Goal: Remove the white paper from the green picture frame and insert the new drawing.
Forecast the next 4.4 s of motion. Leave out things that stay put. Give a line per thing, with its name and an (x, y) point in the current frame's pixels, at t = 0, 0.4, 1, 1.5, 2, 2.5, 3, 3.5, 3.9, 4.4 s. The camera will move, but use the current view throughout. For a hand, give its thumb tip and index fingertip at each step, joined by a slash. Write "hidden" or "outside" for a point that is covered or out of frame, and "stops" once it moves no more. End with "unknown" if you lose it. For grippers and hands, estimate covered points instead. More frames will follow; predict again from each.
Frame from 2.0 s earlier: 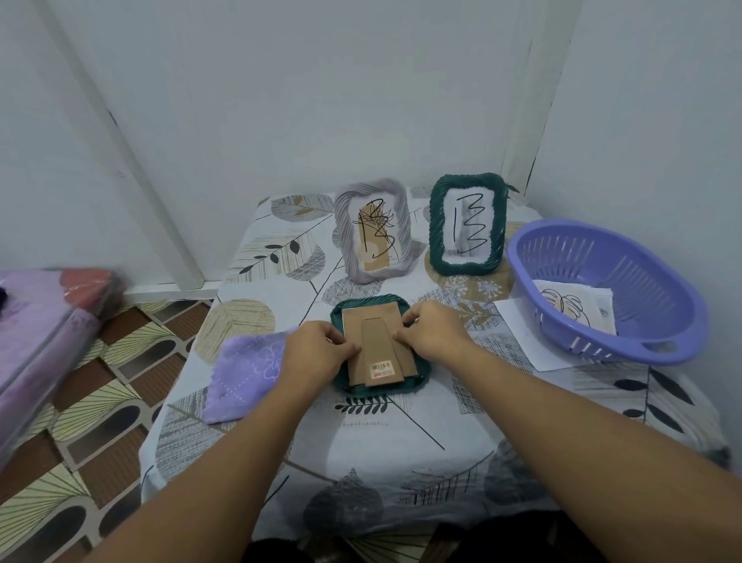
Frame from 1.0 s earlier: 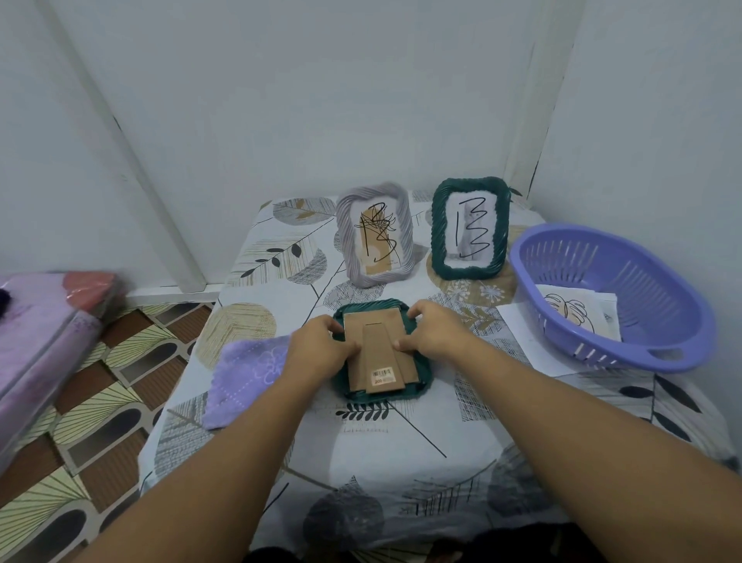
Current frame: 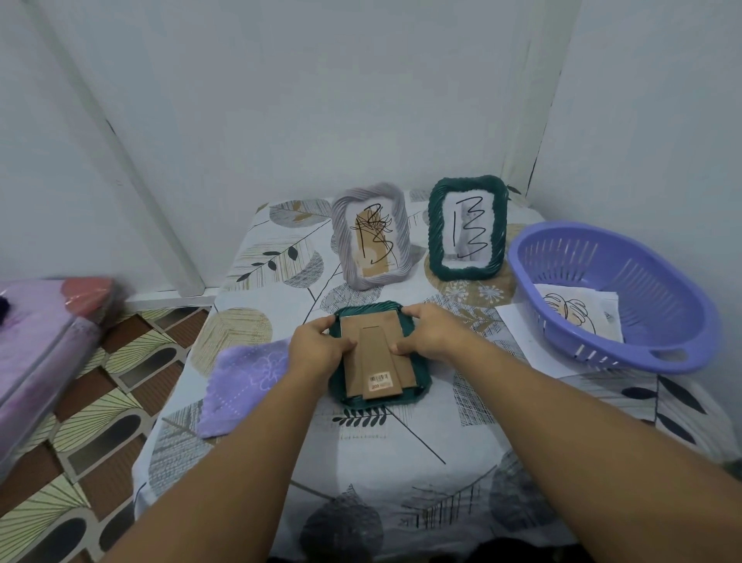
left hand: (354, 341)/(332, 318) (354, 340)/(335, 319) (355, 340)/(343, 320) (355, 338)/(334, 326) (356, 337)/(335, 325) (356, 337)/(335, 326) (356, 336)/(336, 326) (346, 360)/(344, 360) (351, 396)/(353, 392) (354, 398)/(347, 399)
right hand: (393, 350)/(399, 318) (394, 348)/(399, 315) (392, 347)/(398, 310) (392, 350)/(402, 307) (395, 353)/(399, 314) (396, 351)/(393, 310) (398, 348)/(402, 309) (369, 356)/(370, 332) (361, 386)/(363, 360) (360, 386)/(363, 361)

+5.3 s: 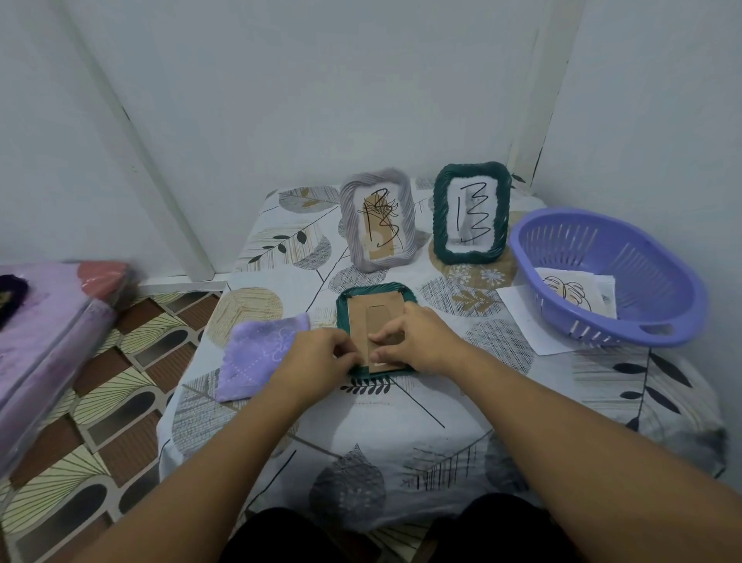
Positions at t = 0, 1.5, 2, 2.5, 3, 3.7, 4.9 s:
green picture frame: (377, 329) (383, 329) (384, 329) (383, 329) (382, 329) (383, 330) (402, 290)
left hand: (356, 357)/(356, 361) (382, 347)/(378, 338) (383, 346)/(377, 339) (384, 345)/(376, 340) (384, 345)/(377, 341) (360, 324)/(355, 313) (414, 312)/(407, 267)
right hand: (367, 356)/(369, 338) (419, 367)/(423, 359) (420, 352)/(421, 347) (411, 353)/(420, 349) (416, 364)/(421, 356) (405, 348)/(416, 344) (395, 253)/(388, 258)

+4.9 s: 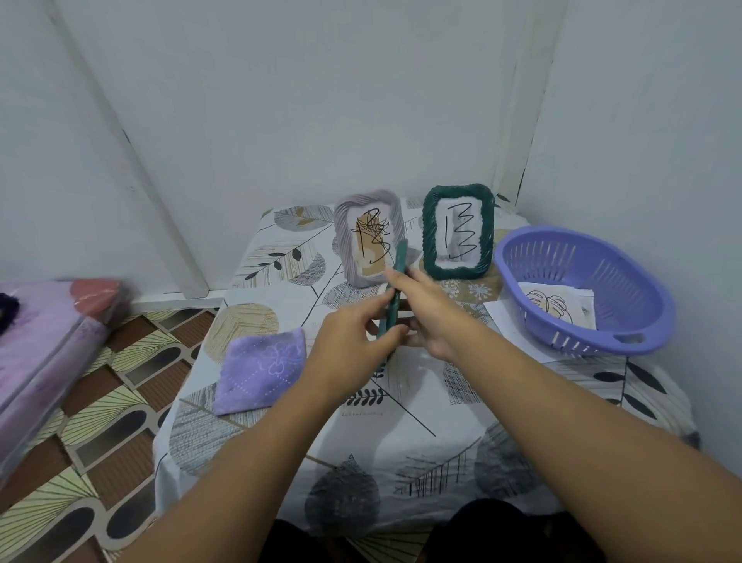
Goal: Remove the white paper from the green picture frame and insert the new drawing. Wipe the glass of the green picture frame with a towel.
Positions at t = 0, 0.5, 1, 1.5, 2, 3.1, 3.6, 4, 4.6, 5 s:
green picture frame: (393, 304) (388, 320) (371, 326) (374, 340) (373, 352) (374, 344) (374, 344) (373, 353) (377, 353) (385, 358)
purple towel: (259, 370) (259, 370) (259, 370) (259, 370) (259, 370) (259, 355) (298, 327) (404, 298) (415, 301) (411, 314)
left hand: (404, 325)/(398, 283) (347, 316)/(343, 312) (348, 326)/(357, 317) (352, 333)/(340, 346) (344, 341)/(325, 343) (260, 342)/(254, 344) (298, 322)/(299, 320) (336, 326)/(324, 340) (344, 349)/(333, 348) (359, 342)/(341, 341)
right hand: (386, 269)/(380, 274) (417, 307)/(406, 296) (404, 310)/(392, 300) (400, 322)/(402, 316) (397, 334)/(405, 329) (296, 335)/(319, 321) (306, 321)/(310, 320) (391, 289)/(403, 294) (409, 319)/(422, 329) (403, 323)/(413, 335)

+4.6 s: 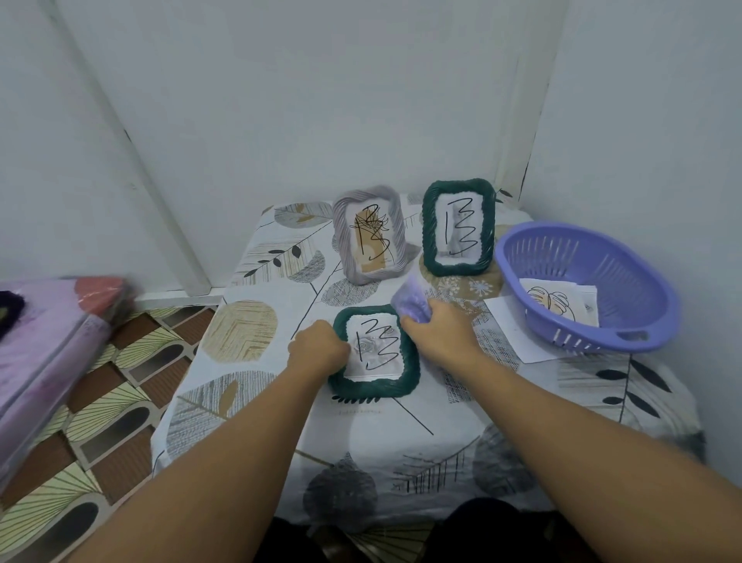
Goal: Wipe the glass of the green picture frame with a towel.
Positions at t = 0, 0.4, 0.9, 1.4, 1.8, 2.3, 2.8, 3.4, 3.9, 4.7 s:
green picture frame: (374, 351) (383, 356) (375, 346) (369, 342) (368, 339) (365, 341) (365, 342) (364, 341) (358, 342) (355, 342)
purple towel: (412, 298) (408, 311) (415, 289) (384, 288) (357, 303) (352, 313) (351, 309) (347, 313) (342, 325) (342, 328)
left hand: (342, 347)/(331, 345) (357, 339)/(340, 339) (351, 328)/(349, 332) (347, 344)/(349, 331) (347, 340)/(351, 322) (345, 344)/(350, 325) (345, 343)/(348, 321) (346, 345)/(349, 322) (345, 348)/(344, 323) (341, 349)/(343, 326)
right hand: (407, 316)/(421, 326) (402, 320)/(411, 332) (410, 303)/(417, 306) (384, 299)/(389, 313) (369, 320)/(373, 327) (371, 326)/(378, 338) (375, 325)/(357, 314) (379, 321)/(353, 312) (374, 334)/(353, 328) (376, 336)/(354, 330)

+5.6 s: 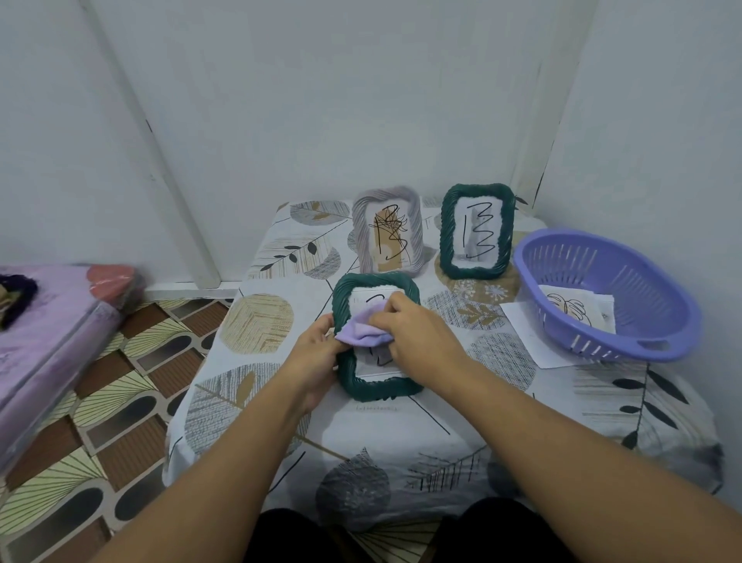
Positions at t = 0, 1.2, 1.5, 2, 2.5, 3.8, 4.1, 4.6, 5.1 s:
purple towel: (363, 327) (356, 308) (361, 320) (365, 325) (364, 333) (364, 348) (365, 344) (380, 307) (368, 290)
right hand: (397, 337)/(376, 329) (387, 317)/(363, 302) (391, 334)/(367, 321) (399, 337)/(373, 323) (394, 344)/(369, 334) (390, 362)/(371, 351) (389, 354)/(367, 343) (390, 312)/(369, 298) (388, 307)/(375, 296)

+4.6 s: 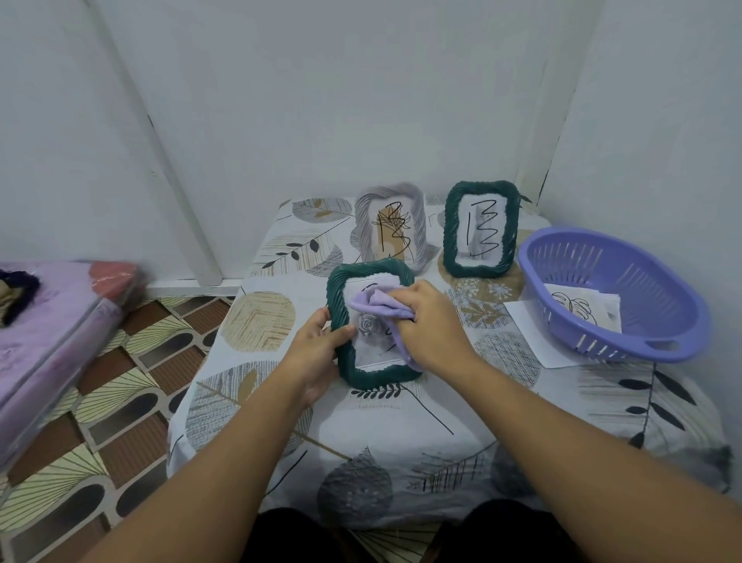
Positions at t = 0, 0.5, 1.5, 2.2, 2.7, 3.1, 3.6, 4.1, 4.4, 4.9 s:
purple towel: (383, 305) (370, 288) (369, 287) (374, 285) (375, 285) (354, 301) (371, 284) (359, 296) (355, 299) (361, 294)
right hand: (393, 310)/(371, 296) (391, 305)/(377, 294) (391, 303)/(377, 291) (395, 299)/(378, 286) (394, 297)/(375, 277) (374, 319)/(357, 301) (395, 301)/(376, 278) (381, 313)/(362, 296) (377, 316)/(359, 300) (380, 306)/(363, 283)

